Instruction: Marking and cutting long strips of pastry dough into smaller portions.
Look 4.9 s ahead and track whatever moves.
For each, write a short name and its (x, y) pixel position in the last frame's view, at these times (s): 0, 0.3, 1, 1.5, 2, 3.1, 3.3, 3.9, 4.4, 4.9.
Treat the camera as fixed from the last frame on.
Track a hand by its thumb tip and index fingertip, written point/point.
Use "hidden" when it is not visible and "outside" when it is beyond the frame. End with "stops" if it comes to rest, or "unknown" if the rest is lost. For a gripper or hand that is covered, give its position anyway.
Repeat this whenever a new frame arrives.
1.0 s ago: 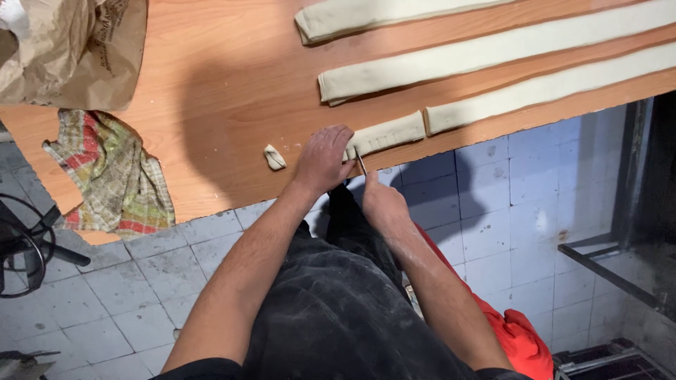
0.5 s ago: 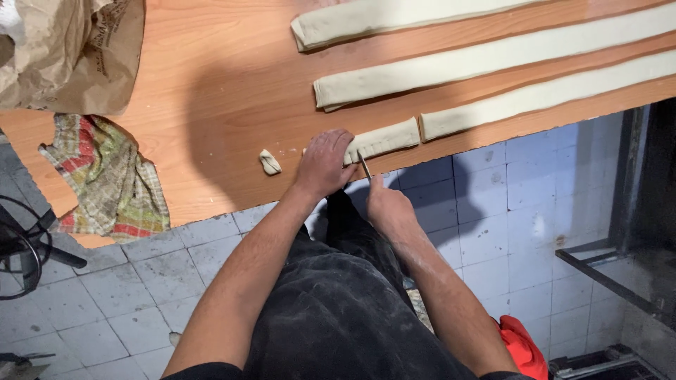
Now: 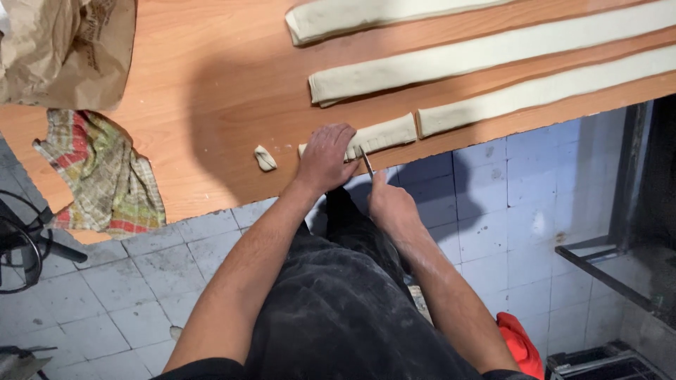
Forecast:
kitchen knife with dark handle: (371, 170) (370, 179) (380, 176) (378, 181) (377, 166) (384, 165) (394, 162) (424, 170) (470, 71) outside
left hand: (355, 162)/(352, 131) (357, 159)/(353, 129) (359, 162)/(355, 130) (361, 159)/(358, 128) (366, 158)/(361, 126) (374, 152)/(382, 123) (373, 153)/(382, 123) (376, 143)/(375, 110) (269, 7)/outside outside
right hand: (373, 193)/(382, 184) (379, 197)/(383, 187) (383, 196)/(391, 189) (386, 194)/(390, 197) (385, 182)/(390, 181) (394, 182)/(398, 178) (397, 185)/(405, 177) (423, 183)/(431, 177) (466, 74)/(473, 66) outside

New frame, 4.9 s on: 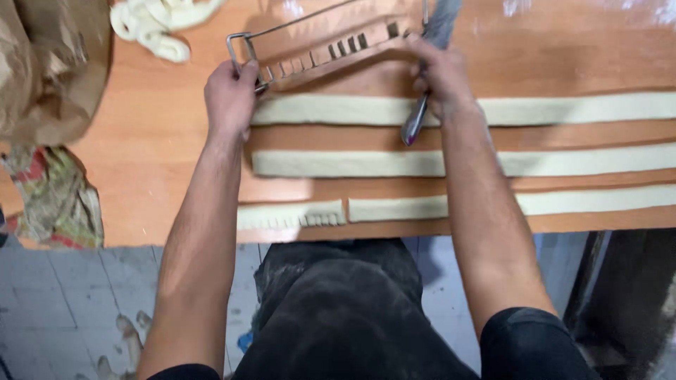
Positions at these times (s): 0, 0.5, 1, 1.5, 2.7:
kitchen knife with dark handle: (431, 63) (491, 211) (494, 201) (488, 199) (489, 206)
metal multi-blade dough cutter: (330, 44) (398, 204) (405, 199) stops
left hand: (253, 71)/(256, 81) (335, 204)/(329, 211) (342, 198)/(338, 205) (337, 199)/(334, 209) (342, 202)/(340, 211)
right hand: (412, 50)/(415, 48) (463, 209)/(461, 199) (470, 207)/(463, 200) (467, 205)/(460, 198) (464, 206)/(463, 199)

